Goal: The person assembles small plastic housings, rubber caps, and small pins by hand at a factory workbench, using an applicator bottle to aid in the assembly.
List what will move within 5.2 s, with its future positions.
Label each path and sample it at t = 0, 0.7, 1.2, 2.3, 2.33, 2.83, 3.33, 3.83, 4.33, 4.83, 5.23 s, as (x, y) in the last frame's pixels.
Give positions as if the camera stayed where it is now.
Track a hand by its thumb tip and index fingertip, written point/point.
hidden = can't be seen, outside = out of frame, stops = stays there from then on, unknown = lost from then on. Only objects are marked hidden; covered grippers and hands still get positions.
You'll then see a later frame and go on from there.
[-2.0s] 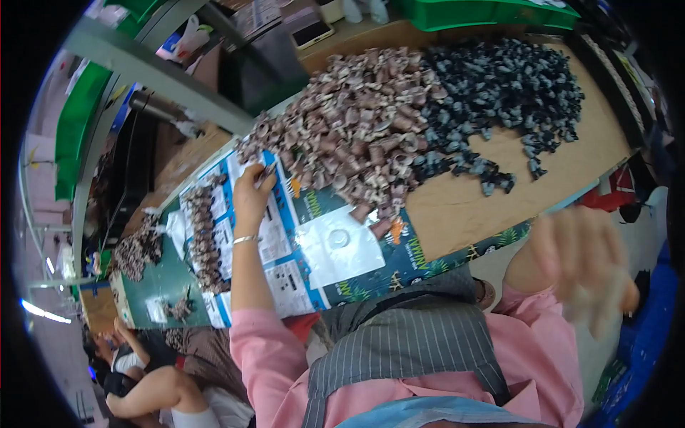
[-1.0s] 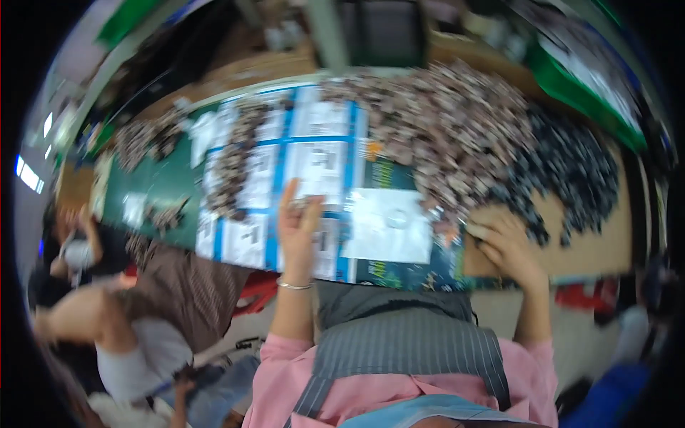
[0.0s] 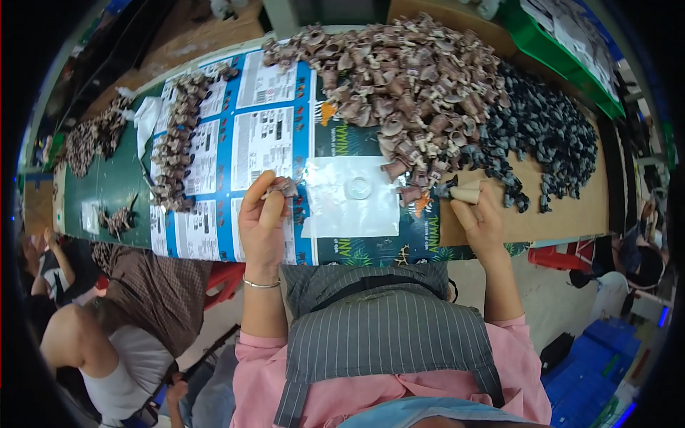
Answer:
brown plastic housing: (285, 187) (309, 200) (334, 192) hidden hidden hidden (228, 114) (211, 85) hidden hidden hidden
black and grey leg-shaped part: (443, 189) (361, 183) (368, 180) hidden hidden hidden hidden hidden hidden hidden hidden
left hand: (277, 194)/(270, 172) (305, 205)/(300, 183) (325, 193)/(324, 175) (315, 210)/(305, 185) (316, 211)/(305, 185) (315, 212)/(305, 186) (243, 115)/(224, 98) (225, 84)/(201, 66) (360, 122)/(357, 104) (308, 128)/(308, 120) (284, 139)/(288, 134)
right hand: (452, 202)/(452, 192) (379, 198)/(372, 191) (384, 195)/(383, 184) (310, 215)/(302, 203) (309, 215)/(299, 203) (312, 210)/(297, 199) (424, 158)/(425, 148) (435, 162)/(437, 153) (429, 157)/(431, 149) (508, 152)/(511, 140) (502, 178)/(506, 165)

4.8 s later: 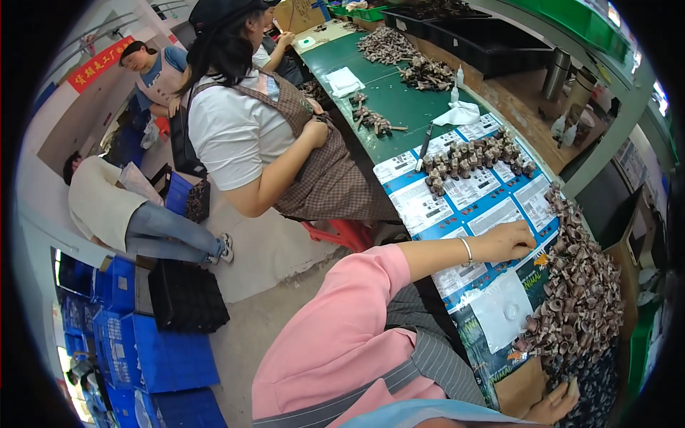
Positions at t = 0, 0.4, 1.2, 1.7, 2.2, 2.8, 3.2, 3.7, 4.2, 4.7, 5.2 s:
brown plastic housing: hidden hidden (483, 237) hidden hidden (479, 256) (471, 261) (468, 258) (472, 255) (492, 286) (507, 299)
black and grey leg-shaped part: hidden hidden hidden (533, 397) (528, 396) (540, 396) (517, 314) (514, 311) stops
left hand: (527, 253)/(531, 250) (514, 241)/(517, 241) (486, 246)/(497, 235) (474, 248)/(485, 234) (475, 239)/(483, 230) (481, 260)/(486, 246) (473, 269)/(485, 255) (473, 263)/(488, 245) (470, 264)/(486, 235) (489, 287)/(500, 275) (503, 293)/(513, 286)
right hand: (569, 381)/(577, 378) (541, 398)/(550, 395) (535, 401)/(548, 394) (528, 393)/(540, 390) (524, 405)/(533, 401) (529, 401)/(538, 398) (513, 331)/(522, 328) (512, 327)/(517, 325) (512, 326)/(518, 325) (514, 327)/(521, 326) (510, 323)/(519, 319)

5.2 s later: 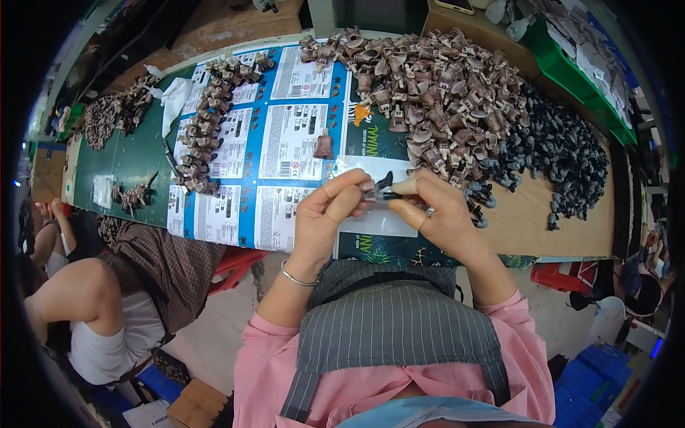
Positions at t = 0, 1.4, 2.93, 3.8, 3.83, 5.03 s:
brown plastic housing: (366, 190) hidden (236, 93) hidden hidden hidden
left hand: (354, 193)/(359, 172) (319, 207)/(310, 187) (247, 91)/(239, 81) (256, 95)/(254, 87) (274, 105)/(272, 96) (431, 276)/(446, 243)
right hand: (395, 206)/(399, 193) (315, 206)/(304, 196) (479, 203)/(488, 196) (483, 202)/(491, 195) (484, 203)/(492, 196) (475, 239)/(447, 187)

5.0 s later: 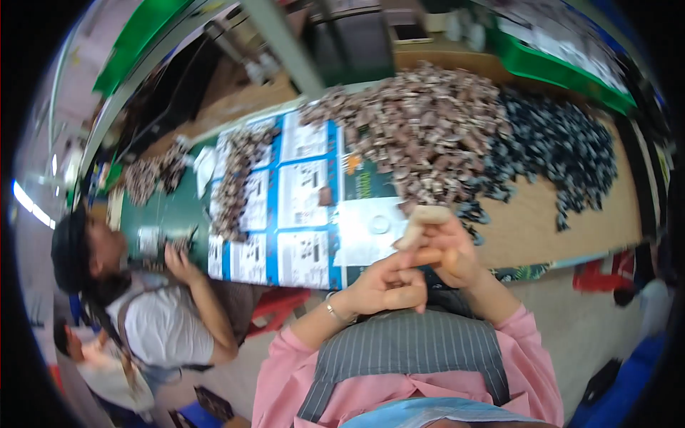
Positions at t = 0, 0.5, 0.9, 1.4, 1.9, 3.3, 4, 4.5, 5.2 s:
brown plastic housing: (325, 196) (325, 196) (325, 196) (325, 196) (325, 196) (309, 207) (298, 225) (303, 164) (296, 212)
black and grey leg-shaped part: (472, 237) (472, 237) (472, 237) hidden hidden hidden hidden (482, 222) (483, 237)
left hand: (418, 292)/(431, 261) (423, 330)/(411, 339) (434, 321)/(456, 291) (441, 258)/(404, 192) (437, 248)/(418, 196) (299, 198)/(301, 188) (283, 220)/(287, 201) (297, 149)/(289, 132) (290, 214)/(283, 200)
right hand: (440, 251)/(412, 210) (401, 270)/(381, 205) (425, 262)/(405, 188) (449, 295)/(428, 261) (442, 277)/(426, 239) (464, 251)/(470, 229) (473, 242)/(478, 232) (483, 237)/(487, 226) (483, 249)/(485, 238)

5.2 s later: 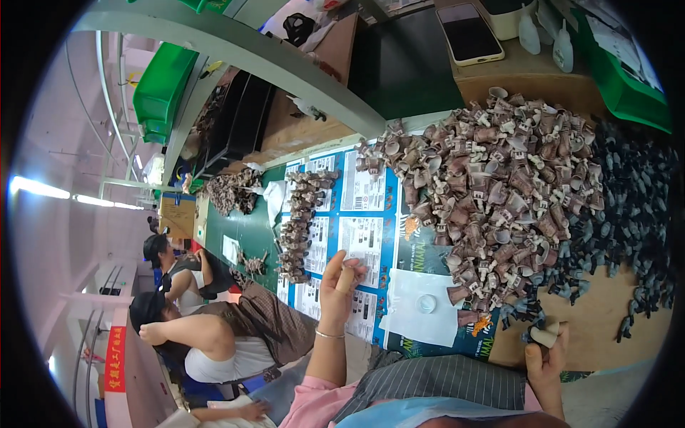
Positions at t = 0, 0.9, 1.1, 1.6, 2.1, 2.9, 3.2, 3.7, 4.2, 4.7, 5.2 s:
brown plastic housing: (353, 270) (319, 293) (325, 289) (342, 277) (355, 283) (360, 288) (360, 298) (370, 301) (391, 306) (395, 310) (352, 312)
black and grey leg-shaped part: (532, 334) (558, 306) (571, 292) (536, 309) (532, 323) (447, 314) (424, 301) (426, 301) (424, 303) (405, 309) (363, 310)
left hand: (348, 271)/(343, 253) (328, 287)/(312, 271) (222, 308)/(211, 304) (357, 275)/(344, 252) (363, 285)/(354, 262) (360, 287)/(358, 272) (364, 297)/(359, 279) (374, 303)/(370, 283) (396, 309)/(393, 286) (392, 307)/(398, 286) (353, 305)/(356, 276)
right hand: (525, 349)/(534, 333) (562, 312)/(565, 300) (579, 296)/(581, 286) (535, 321)/(539, 313) (530, 338)/(540, 329) (460, 327)/(457, 321) (433, 313)/(430, 311) (436, 315)/(432, 309) (435, 318)/(428, 313) (417, 322)/(414, 315) (368, 333)/(359, 328)

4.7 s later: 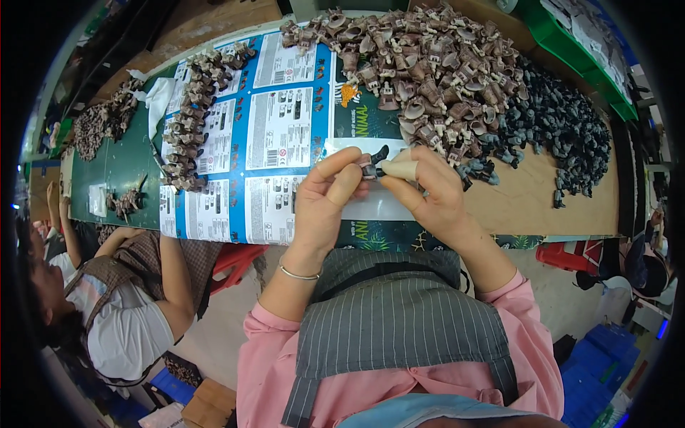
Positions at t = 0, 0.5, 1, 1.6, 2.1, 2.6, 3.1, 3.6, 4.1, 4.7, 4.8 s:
brown plastic housing: (362, 167) (307, 177) hidden hidden (285, 159) hidden hidden hidden hidden hidden hidden
black and grey leg-shaped part: (376, 163) (316, 176) hidden hidden hidden hidden hidden hidden hidden hidden hidden
brown plastic housing: hidden hidden hidden hidden hidden hidden hidden (355, 90) (331, 123) (297, 150) (287, 143)
left hand: (350, 172)/(350, 149) (297, 175)/(293, 143) (319, 203)/(309, 181) (322, 201)/(307, 179) (297, 162)/(278, 137) (241, 94)/(213, 71) (282, 98)/(248, 60) (363, 109)/(365, 65) (323, 138)/(326, 114) (310, 151)/(302, 129) (303, 143)/(293, 121)
right hand: (390, 180)/(392, 166) (331, 206)/(324, 192) (314, 203)/(308, 195) (314, 201)/(308, 194) (371, 161)/(364, 146) (476, 177)/(479, 166) (462, 183)/(466, 170) (454, 188)/(454, 176) (454, 202)/(452, 181) (450, 202)/(446, 183) (458, 197)/(458, 179)

